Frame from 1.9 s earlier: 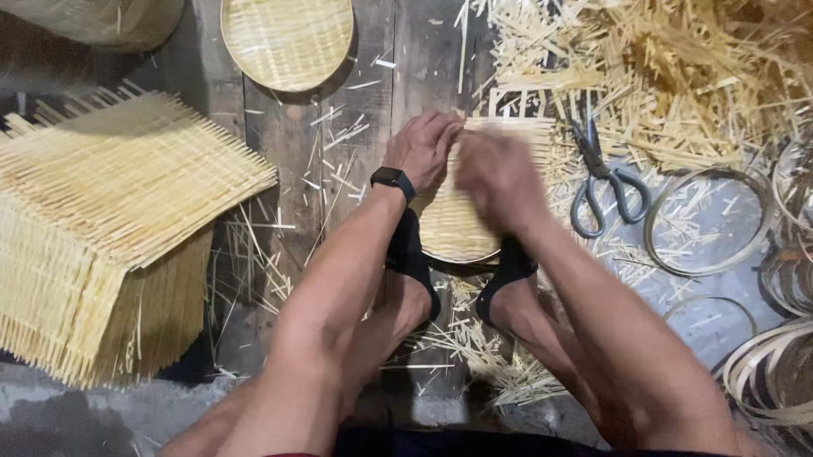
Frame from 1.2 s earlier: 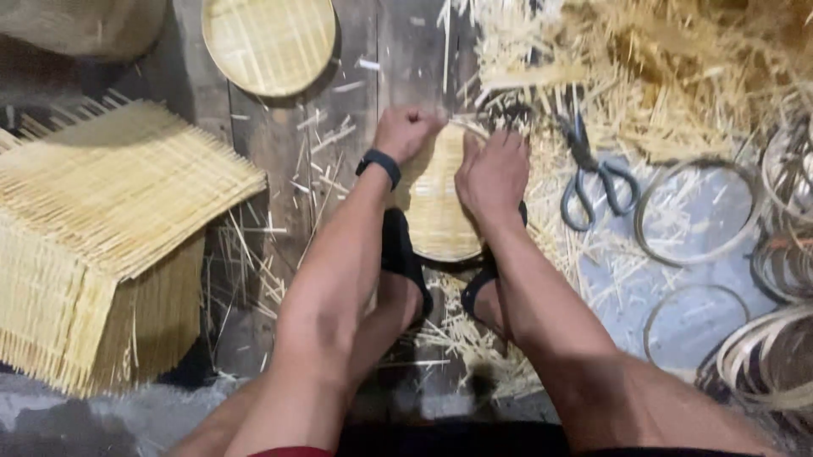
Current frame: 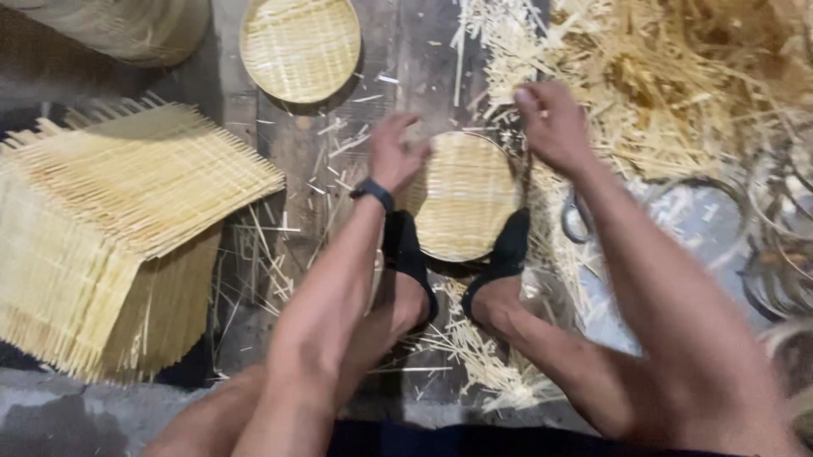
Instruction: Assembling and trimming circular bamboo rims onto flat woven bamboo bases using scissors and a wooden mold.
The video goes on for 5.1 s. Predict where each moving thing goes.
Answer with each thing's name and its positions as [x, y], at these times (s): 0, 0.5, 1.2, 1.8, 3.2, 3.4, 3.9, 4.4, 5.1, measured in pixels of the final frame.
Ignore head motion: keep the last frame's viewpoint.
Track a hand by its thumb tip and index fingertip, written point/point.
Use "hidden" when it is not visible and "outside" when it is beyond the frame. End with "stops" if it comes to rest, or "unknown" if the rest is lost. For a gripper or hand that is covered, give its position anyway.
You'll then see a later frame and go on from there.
round woven bamboo tray: [462, 197] [494, 158] [466, 173] [479, 186] [478, 189] [473, 192] [475, 186] [478, 192] [469, 194]
round wooden mold: hidden [506, 148] [463, 174] [479, 186] [479, 189] [473, 190] [477, 184] [481, 192] [471, 194]
metal scissors: [575, 216] [575, 216] [606, 184] [574, 182] [567, 166] [590, 168] [566, 171] [550, 168] [560, 171]
left hand: [431, 142]/[416, 117] [487, 172]/[512, 164] [481, 185]/[419, 143] [504, 212]/[466, 149] [481, 230]/[497, 153] [500, 211]/[453, 146] [509, 191]/[452, 150] [511, 218]/[487, 158] [490, 227]/[506, 200]
right hand: [519, 97]/[522, 90] [644, 221]/[645, 221] [579, 227]/[586, 218] [551, 219]/[584, 197] [557, 189]/[582, 182] [561, 199]/[593, 201] [560, 188]/[577, 183] [541, 195]/[577, 182] [547, 199]/[579, 190]

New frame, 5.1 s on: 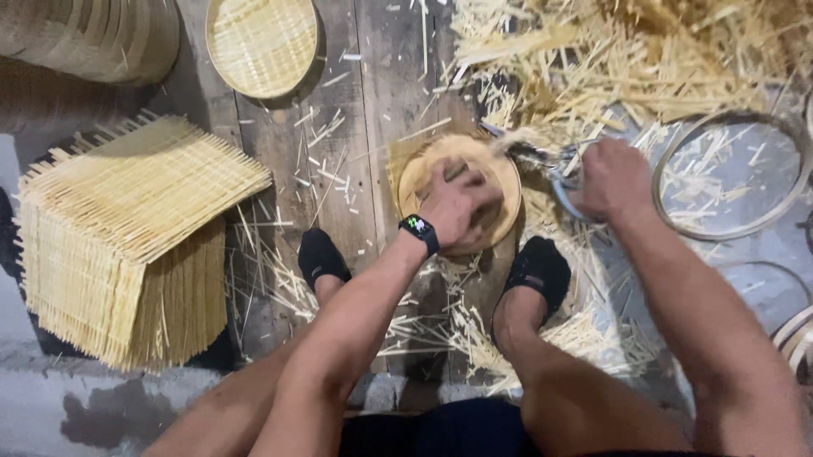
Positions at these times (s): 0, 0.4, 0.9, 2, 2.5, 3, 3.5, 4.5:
round woven bamboo tray: [457, 194] [454, 196] [457, 188] [455, 203] [466, 204] [471, 207] [464, 216] [463, 241]
round wooden mold: [460, 194] [455, 197] [458, 188] [455, 203] [466, 206] [471, 211] [464, 216] [484, 181]
metal scissors: [551, 161] [546, 168] [548, 161] [541, 167] [585, 135] stops
left hand: [484, 228]/[499, 197] [495, 217]/[473, 173] [478, 222]/[443, 150] [482, 238]/[490, 177] [468, 145]/[458, 125] [492, 154]/[487, 150] [416, 198]/[411, 197] [434, 214]/[436, 195]
right hand: [556, 187]/[597, 172] [566, 186]/[595, 176] [567, 173]/[590, 166] [562, 186]/[586, 169] [581, 182]/[614, 152] [522, 194]/[529, 198] [518, 224]/[522, 221] [521, 199]/[542, 180]

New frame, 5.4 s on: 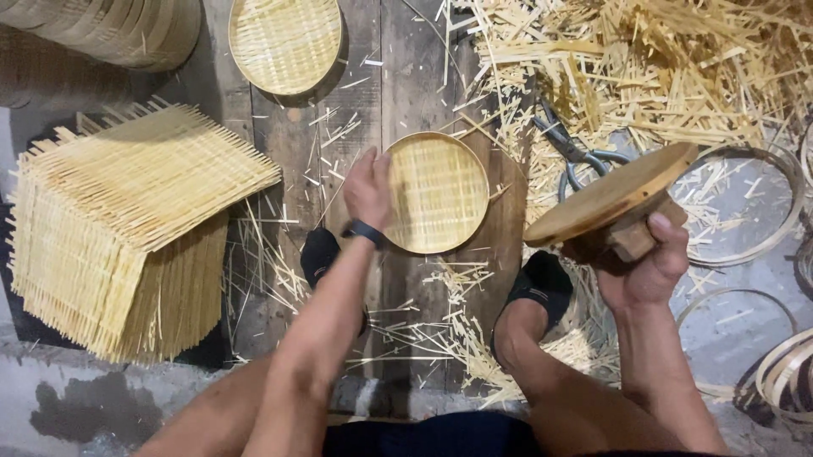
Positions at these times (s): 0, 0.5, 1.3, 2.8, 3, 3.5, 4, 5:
round woven bamboo tray: [432, 193] [431, 148] [279, 26] [280, 13] stops
round wooden mold: [616, 203] [571, 218] [588, 233] [470, 174] [472, 170] [467, 169] [471, 155] [471, 155]
square woven bamboo mat: [152, 175] [152, 175] [152, 175] [149, 158] [146, 155] [150, 154] [9, 173] outside
left hand: [388, 156]/[377, 149] [435, 227]/[445, 197] [298, 110]/[302, 79] [241, 192]/[208, 174] [223, 190]/[188, 166] [197, 188]/[186, 157] [67, 254]/[34, 221] outside
right hand: [658, 217]/[623, 180] [608, 228]/[585, 203] [624, 247]/[606, 228] [523, 199]/[512, 195] [527, 197]/[513, 205] [528, 201]/[514, 213] [536, 206]/[523, 212] [542, 201]/[526, 205]

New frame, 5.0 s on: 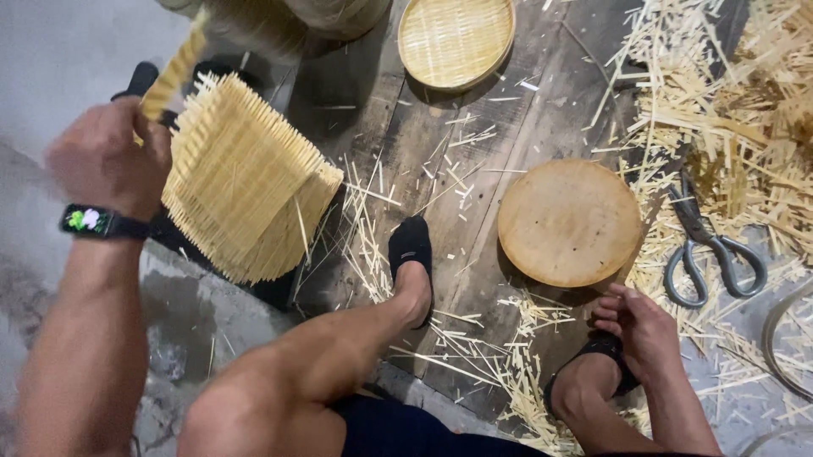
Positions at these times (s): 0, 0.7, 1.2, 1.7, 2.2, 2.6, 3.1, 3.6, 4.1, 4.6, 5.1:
square woven bamboo mat: [174, 74] [577, 228] [570, 229] [581, 220] [569, 233] [575, 231] [583, 240] stops
thin bamboo hoop: [796, 336] [796, 336] [796, 336] [796, 336] outside outside [747, 253] [651, 278] [704, 214] [636, 216] [575, 236]
left hand: [131, 127]/[140, 120] [516, 219]/[505, 196] [505, 223]/[495, 214] [557, 262]/[580, 245] [527, 278]/[575, 257] [537, 287]/[577, 255] [585, 207]/[615, 214] [555, 217]/[562, 237] [550, 174]/[559, 201] [526, 174]/[526, 206] [511, 211]/[506, 204]
right hand: [632, 289]/[610, 288] [626, 260]/[632, 259] [626, 260]/[633, 257] [631, 262]/[640, 261] [769, 377]/[802, 378] outside outside/[811, 305] [794, 260]/[774, 308] outside [803, 199]/[738, 218] [645, 255]/[658, 248]

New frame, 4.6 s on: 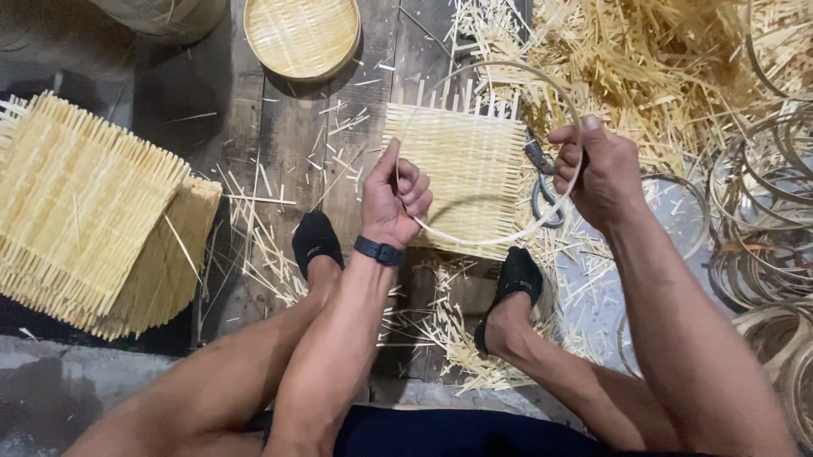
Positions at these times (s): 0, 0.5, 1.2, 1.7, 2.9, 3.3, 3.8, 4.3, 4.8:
metal scissors: [544, 171] [544, 171] [544, 171] [544, 171] [544, 171] [544, 171] [544, 171] [537, 183] [548, 233]
square woven bamboo mat: [453, 178] [453, 178] [453, 178] [453, 178] [483, 168] [458, 182] [496, 158] [488, 196] [508, 184]
thin bamboo hoop: [489, 152] [450, 189] [455, 195] [453, 200] [473, 186] [456, 192] [485, 158] [480, 200] [496, 188]
left hand: [392, 141]/[400, 172] [389, 184]/[383, 179] [393, 187]/[386, 178] [394, 194]/[387, 186] [456, 144]/[457, 144] [449, 148]/[443, 159] [460, 174]/[457, 152] [438, 229]/[435, 200] [478, 229]/[462, 163]
right hand: [591, 113]/[558, 140] [505, 192]/[512, 184] [509, 194]/[514, 185] [509, 197]/[516, 192] [422, 258]/[425, 212] [477, 155]/[478, 176] [626, 165]/[634, 178] [553, 224]/[571, 201] [538, 256]/[551, 251]

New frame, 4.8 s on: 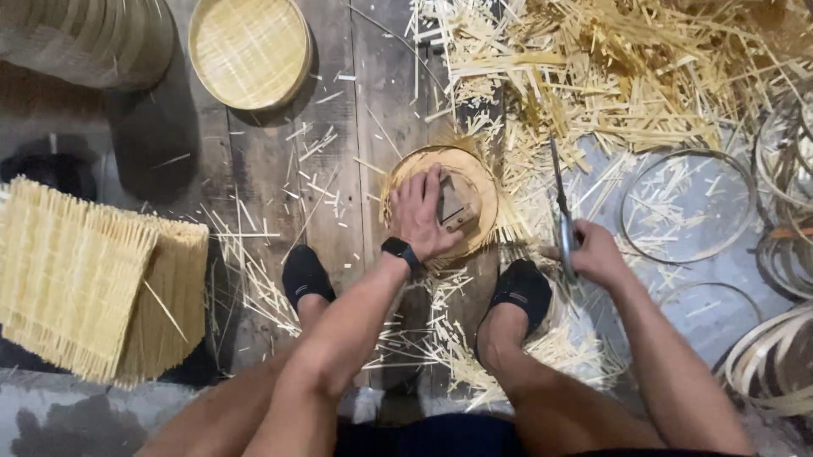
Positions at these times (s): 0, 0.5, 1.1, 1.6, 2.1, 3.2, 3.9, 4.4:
round wooden mold: [443, 203] [438, 214] [442, 220] [442, 213] [439, 220] stops
metal scissors: [564, 222] [524, 211] [510, 195] [511, 189] [504, 194] [498, 188] [513, 192] [508, 195]
square woven bamboo mat: [443, 203] [441, 216] [442, 224] [440, 218] [435, 222] [435, 222] [432, 212] [437, 216]
thin bamboo hoop: [443, 203] [438, 214] [442, 220] [442, 213] [439, 220] stops
left hand: [464, 233]/[432, 165] [457, 243]/[444, 177] [441, 258]/[459, 190] [455, 229]/[432, 172] [472, 228]/[426, 176] [446, 271]/[474, 215] [452, 249]/[450, 191] [474, 221]/[425, 183]
right hand: [545, 254]/[564, 245] [537, 226]/[558, 218] [517, 213]/[550, 201] [527, 209]/[548, 192] [517, 208]/[539, 195] [524, 203]/[540, 194] [530, 207]/[555, 193] [518, 215]/[551, 190]

